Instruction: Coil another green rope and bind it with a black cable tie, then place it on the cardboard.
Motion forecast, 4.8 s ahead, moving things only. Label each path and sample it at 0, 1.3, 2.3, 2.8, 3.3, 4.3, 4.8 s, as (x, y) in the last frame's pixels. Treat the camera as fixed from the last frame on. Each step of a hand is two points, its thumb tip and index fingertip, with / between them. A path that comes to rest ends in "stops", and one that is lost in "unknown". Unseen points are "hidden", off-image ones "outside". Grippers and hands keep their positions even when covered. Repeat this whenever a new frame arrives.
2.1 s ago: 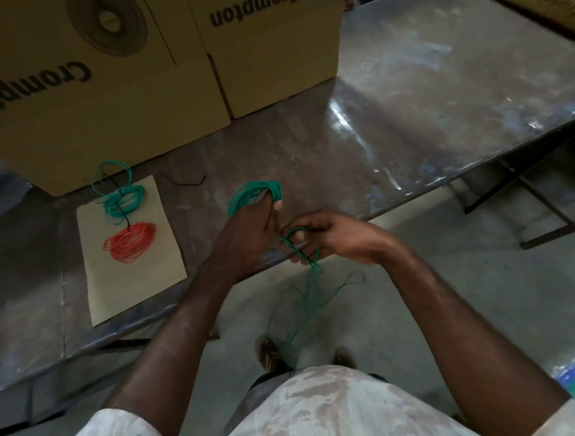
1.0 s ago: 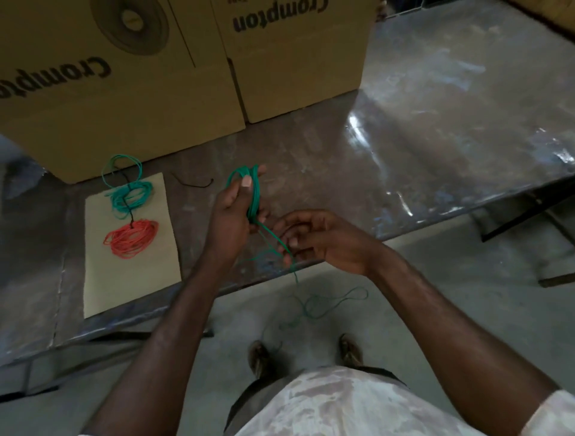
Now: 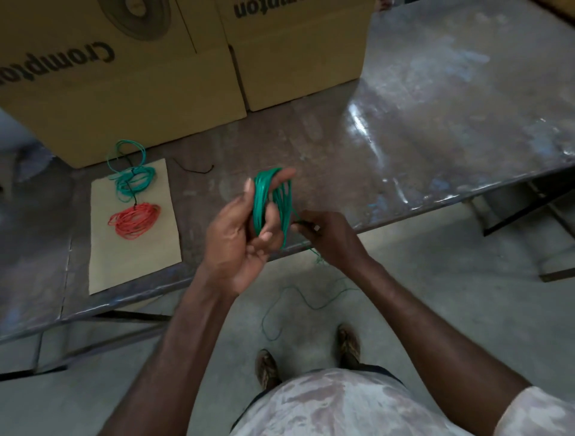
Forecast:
green rope: (270, 200) (252, 230) (233, 195) (252, 216) (267, 192) (277, 205) (233, 174)
left hand: (253, 183)/(294, 176) (255, 231)/(269, 233) (225, 188)/(250, 185) (248, 205)/(273, 211) (245, 174)/(285, 162) (262, 189)/(302, 184) (250, 164)/(259, 181)
right hand: (293, 226)/(293, 225) (361, 238)/(341, 221) (334, 238)/(326, 234) (325, 202)/(319, 214) (285, 241)/(290, 245) (316, 200)/(316, 203) (293, 255)/(293, 258)

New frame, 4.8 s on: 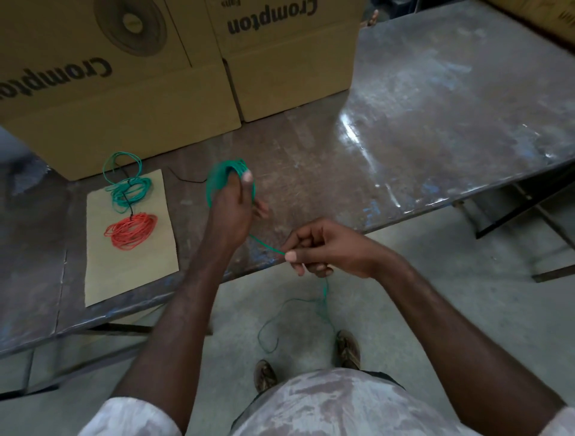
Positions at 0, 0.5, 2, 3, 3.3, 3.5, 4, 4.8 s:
green rope: (230, 180) (288, 247) (255, 225) (256, 208) (285, 244) (274, 211) (247, 182) (280, 199)
left hand: (246, 170)/(255, 187) (281, 226)/(315, 234) (249, 203)/(286, 202) (261, 202)/(273, 222) (277, 218)/(319, 222) (255, 194)/(293, 179) (256, 178)/(269, 186) (259, 181)/(296, 170)
right hand: (291, 257)/(290, 260) (319, 205)/(318, 201) (330, 211)/(321, 207) (325, 200)/(315, 196) (329, 188)/(330, 187) (318, 206)/(319, 208) (302, 253)/(290, 242) (318, 217)/(313, 210)

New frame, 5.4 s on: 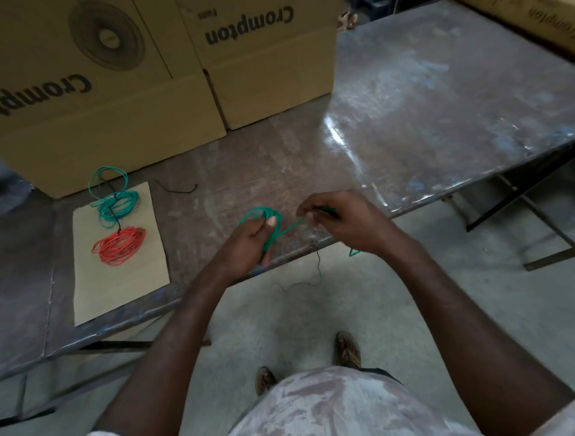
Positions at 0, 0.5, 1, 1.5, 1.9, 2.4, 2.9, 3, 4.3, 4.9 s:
green rope: (266, 224) (268, 245) (257, 224) (265, 218) (265, 211) (264, 212) (238, 173) (217, 168) (264, 230) (225, 196)
left hand: (273, 216)/(271, 246) (262, 224)/(296, 231) (246, 206)/(282, 203) (256, 198)/(292, 198) (257, 191)/(293, 190) (255, 191)/(291, 191) (213, 156)/(256, 143) (187, 151)/(225, 138) (245, 214)/(283, 209) (239, 189)/(248, 218)
right hand: (314, 215)/(300, 211) (319, 217)/(303, 212) (311, 230)/(301, 226) (323, 230)/(306, 232) (309, 228)/(307, 231) (322, 213)/(310, 212) (313, 251)/(295, 244) (306, 265)/(286, 259) (291, 211)/(298, 222) (278, 235)/(274, 234)

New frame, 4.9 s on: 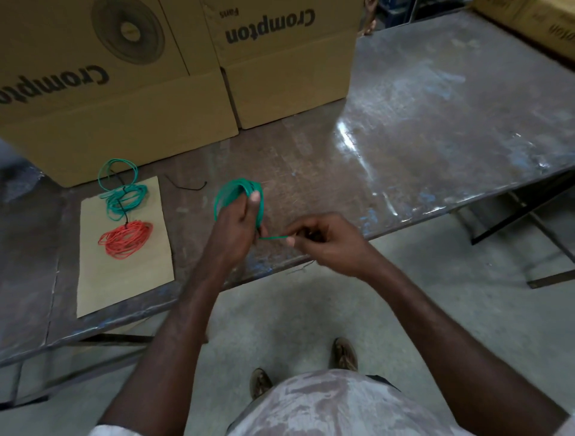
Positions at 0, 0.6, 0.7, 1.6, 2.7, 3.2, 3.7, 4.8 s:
green rope: (240, 198) (271, 215) (258, 201) (281, 217) (298, 241) (249, 179) (268, 211) (295, 225)
left hand: (254, 191)/(260, 220) (251, 199)/(290, 191) (235, 184)/(273, 173) (266, 195)/(308, 198) (290, 218)/(323, 229) (229, 165)/(264, 155) (281, 204)/(279, 231) (264, 192)/(294, 228)
right hand: (291, 240)/(287, 239) (304, 224)/(301, 222) (298, 235)/(283, 229) (319, 192)/(316, 195) (325, 196)/(324, 190) (295, 243)/(285, 233) (315, 232)/(301, 236) (315, 192)/(289, 196)

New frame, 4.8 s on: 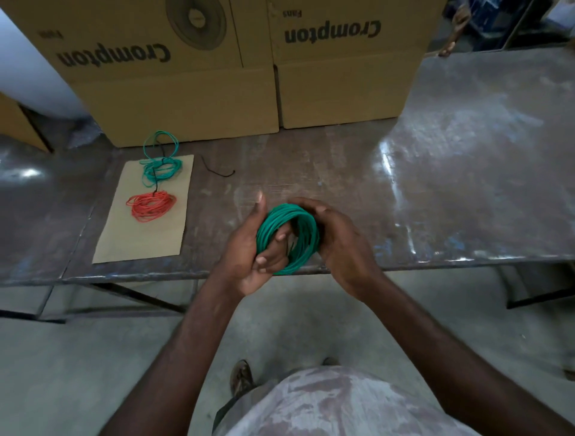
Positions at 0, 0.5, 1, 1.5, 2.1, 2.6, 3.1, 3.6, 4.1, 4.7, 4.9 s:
green rope: (288, 237) (277, 236) (186, 210) (138, 183) (152, 183) (169, 180) (171, 169) (173, 172) (171, 172) (174, 180) (182, 182)
black cable tie: (216, 173) (216, 173) (216, 173) (216, 173) (208, 169) (215, 161) (192, 133) (176, 166) (176, 167) (176, 153) (191, 141)
left hand: (266, 197)/(284, 240) (273, 217)/(276, 229) (154, 195)/(171, 210) (116, 166)/(128, 180) (137, 169)/(144, 181) (153, 166)/(158, 177) (148, 147)/(163, 168) (155, 150)/(169, 170) (154, 156)/(157, 169) (168, 156)/(168, 151) (174, 156)/(179, 154)
right hand: (317, 209)/(291, 207) (285, 209)/(282, 218) (192, 187)/(192, 197) (139, 164)/(146, 166) (210, 171)/(212, 169) (218, 160)/(220, 162) (180, 144)/(183, 144) (181, 161)/(171, 160) (179, 168)/(177, 168) (170, 154)/(168, 150) (180, 138)/(182, 137)

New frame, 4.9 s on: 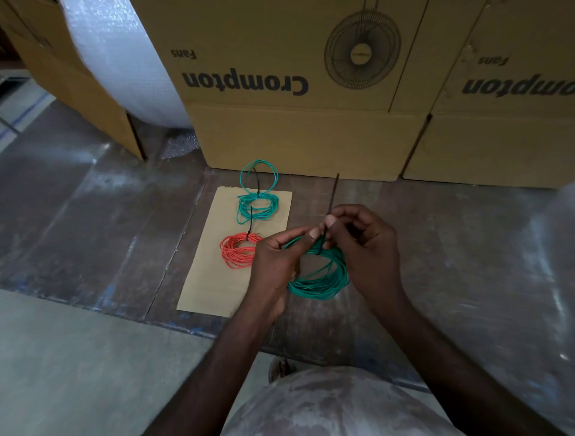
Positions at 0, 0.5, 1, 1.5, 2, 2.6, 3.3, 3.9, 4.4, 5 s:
green rope: (316, 270) (311, 256) (308, 251) (304, 251) (303, 252) (305, 255) (308, 263) (302, 261) stops
black cable tie: (329, 212) (328, 216) (315, 235) (311, 237) (310, 238) (311, 242) (315, 249) (309, 253) (314, 262) (315, 261)
left hand: (313, 236)/(314, 229) (305, 221)/(305, 216) (306, 220)/(286, 222) (300, 221)/(278, 226) (300, 222)/(275, 234) (300, 225)/(279, 233) (303, 231)/(281, 244) (300, 231)/(284, 235) stops
right hand: (332, 222)/(332, 218) (333, 223)/(332, 217) (326, 232)/(325, 234) (324, 234)/(323, 236) (322, 234)/(321, 236) (324, 237)/(323, 240) (329, 244)/(329, 246) (318, 241)/(316, 235) (320, 232)/(320, 234) (320, 236)/(320, 236)

